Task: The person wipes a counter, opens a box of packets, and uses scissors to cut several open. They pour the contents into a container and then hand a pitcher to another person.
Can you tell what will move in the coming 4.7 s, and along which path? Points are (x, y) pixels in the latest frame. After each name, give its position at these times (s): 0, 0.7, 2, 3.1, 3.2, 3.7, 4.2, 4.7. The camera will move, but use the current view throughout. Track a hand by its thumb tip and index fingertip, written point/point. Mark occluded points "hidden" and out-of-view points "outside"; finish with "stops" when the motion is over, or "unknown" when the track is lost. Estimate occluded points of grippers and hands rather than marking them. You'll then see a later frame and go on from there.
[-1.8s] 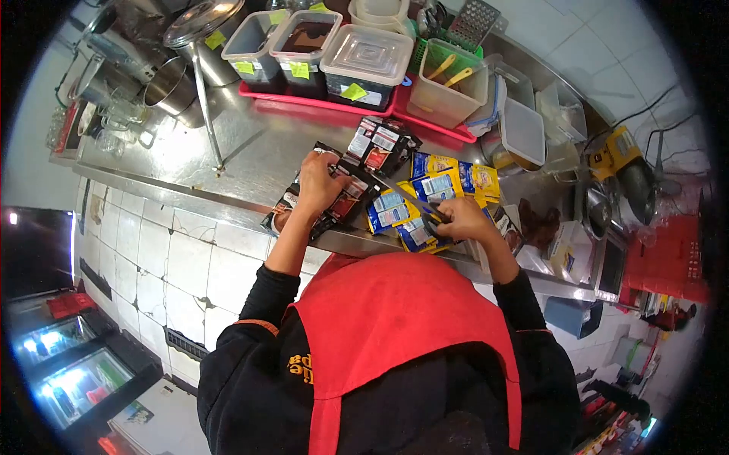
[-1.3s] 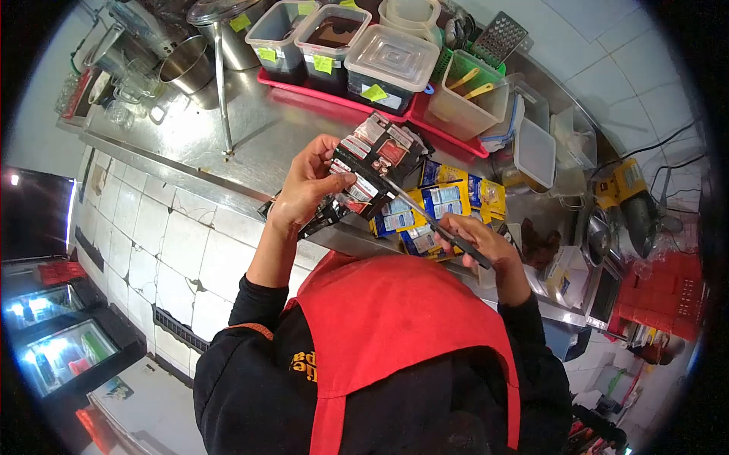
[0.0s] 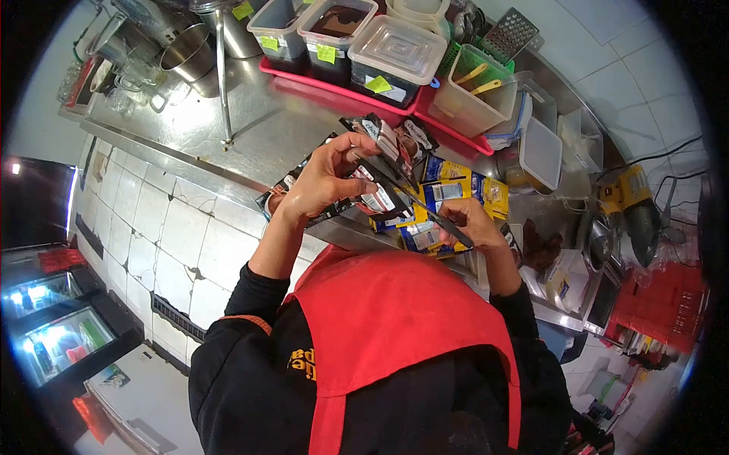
black-handled scissors: (431, 213) (593, 105) (443, 209) (439, 208) (438, 209) (446, 147) (543, 118) (472, 233)
bunch of black Chocolatos sachets: (364, 191) (430, 179) (360, 177) (377, 183) (376, 183) (401, 181) (389, 169) (376, 157)
black Chocolatos sachet: hidden (497, 120) (405, 143) stops
left hand: (372, 189)/(373, 146) (385, 190)/(378, 177) (358, 167)/(356, 127) (368, 184)/(372, 139) (369, 185)/(374, 141) (398, 178)/(394, 125) (373, 190)/(387, 157) (350, 193)/(367, 128)
right hand: (436, 238)/(440, 222) (540, 130)/(560, 109) (471, 240)/(440, 212) (445, 232)/(441, 214) (443, 232)/(440, 215) (423, 197)/(438, 166) (511, 143)/(526, 133) (503, 269)/(481, 236)

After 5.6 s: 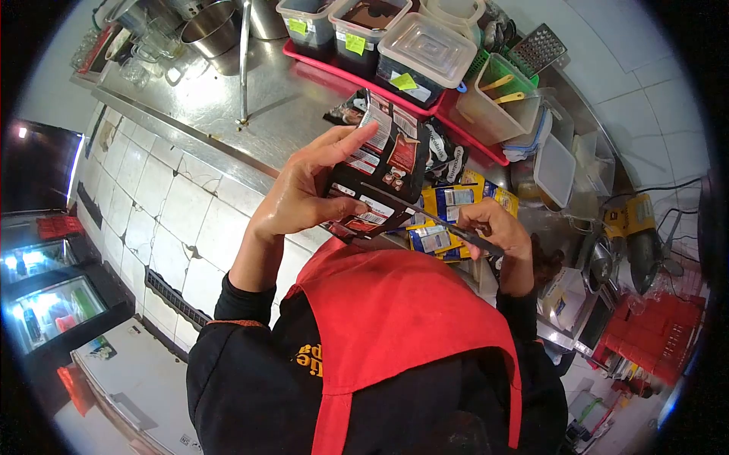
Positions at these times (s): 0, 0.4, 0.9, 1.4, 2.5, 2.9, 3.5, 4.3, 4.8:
black-handled scissors: (447, 226) (453, 234) (484, 216) (493, 219) stops
bunch of black Chocolatos sachets: (378, 176) (395, 189) (348, 209) (404, 214) (362, 185) (368, 199) (298, 187) (300, 191) (328, 170)
black Chocolatos sachet: hidden hidden (355, 125) (355, 125) (355, 125) (355, 125) (342, 132) (334, 84) (326, 162)
left hand: (363, 213)/(381, 126) (385, 219)/(401, 134) (344, 202)/(333, 127) (378, 262)/(408, 193) (341, 136)/(373, 152) (354, 169)/(371, 154) (285, 179)/(289, 158) (289, 176)/(291, 163) (285, 150)/(314, 142)
right hand: (467, 261)/(467, 238) (456, 260)/(453, 236) (491, 241)/(503, 226) (425, 195)/(418, 169) (386, 207)/(384, 195) (372, 164)/(380, 148) (363, 112)/(356, 96) (360, 91)/(346, 90) (358, 148)/(360, 117)

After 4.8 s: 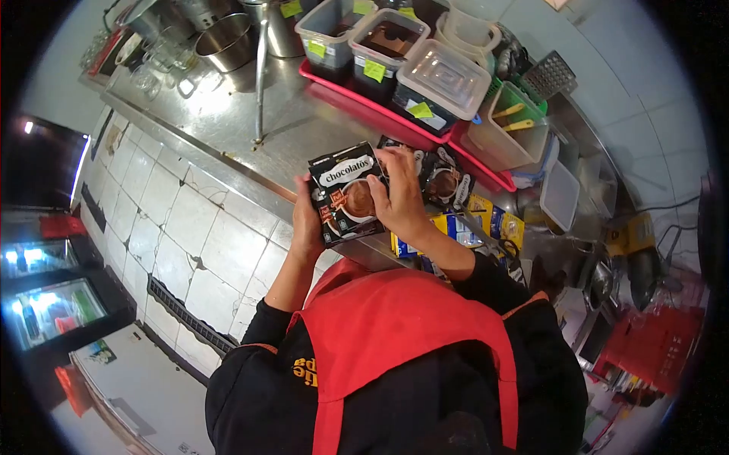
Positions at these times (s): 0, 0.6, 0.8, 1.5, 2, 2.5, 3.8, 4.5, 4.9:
bunch of black Chocolatos sachets: (347, 199) (354, 236) (354, 232) (386, 242) (381, 241) (383, 238) (423, 244) (530, 216) (610, 158)
black Chocolatos sachet: (442, 181) (443, 174) (440, 177) (399, 200) hidden hidden hidden hidden hidden
black Chocolatos sachet: (399, 151) (399, 151) (399, 151) (399, 151) (399, 151) (431, 171) hidden hidden hidden
left hand: (305, 177)/(332, 169) (339, 234)/(353, 207) (346, 241)/(355, 215) (386, 251)/(395, 196) (360, 232)/(377, 229) (365, 257)/(379, 234) (399, 220)/(391, 206) (523, 226)/(513, 166) (602, 154)/(604, 147)
right hand: (378, 179)/(382, 149) (434, 177)/(449, 156) (436, 167)/(444, 150) (388, 214)/(382, 164) (376, 259)/(398, 204) (443, 181)/(464, 172) (443, 244)/(445, 204) (522, 250)/(523, 217) (609, 172)/(615, 160)

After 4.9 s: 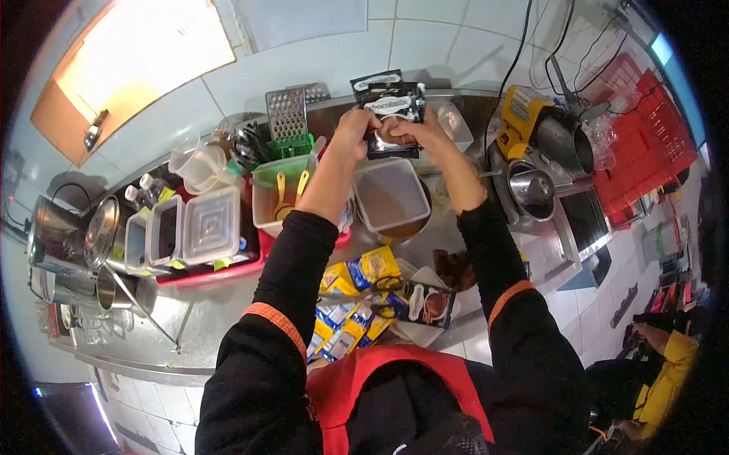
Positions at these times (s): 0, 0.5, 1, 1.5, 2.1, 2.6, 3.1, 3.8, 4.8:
bunch of black Chocolatos sachets: (390, 114) (366, 120) (367, 124) (364, 127) (368, 144) (372, 147) (378, 154) (374, 163) (371, 155)
black Chocolatos sachet: (428, 305) (428, 305) (428, 305) (428, 305) (428, 305) (428, 305) (428, 305) (427, 304) (411, 121)
left hand: (377, 122)/(378, 110) (364, 129)/(349, 128) (360, 129)/(352, 127) (365, 114)/(352, 122) (365, 133)/(349, 127) (362, 132)/(350, 126) (392, 144)/(384, 132) (389, 153)/(386, 141) (369, 153)/(383, 155)
right hand: (394, 131)/(398, 108) (379, 136)/(387, 112) (371, 141)/(384, 119) (365, 146)/(372, 125) (378, 154)/(376, 129) (386, 146)/(386, 137) (398, 124)/(397, 119) (425, 309)/(430, 278) (414, 110)/(424, 107)

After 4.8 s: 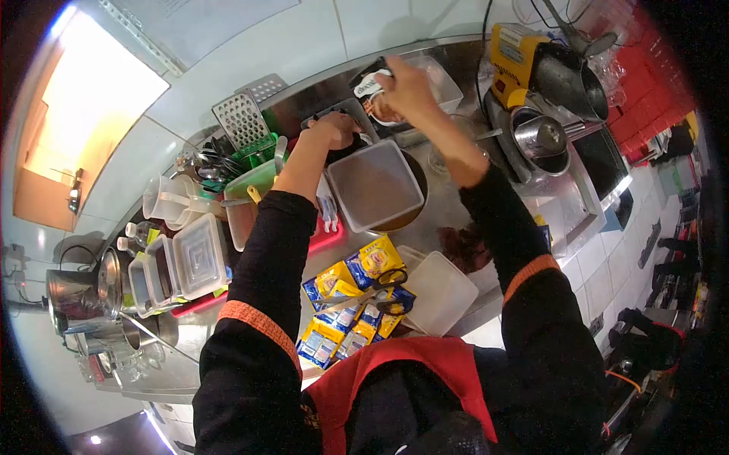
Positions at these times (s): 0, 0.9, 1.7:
translucent plastic lid: (439, 293) (439, 293) (462, 292)
left hand: (343, 136)/(361, 134) (313, 107)/(329, 78) (386, 325)/(391, 305)
right hand: (377, 78)/(389, 71) (337, 118)/(343, 91) (466, 271)/(473, 252)

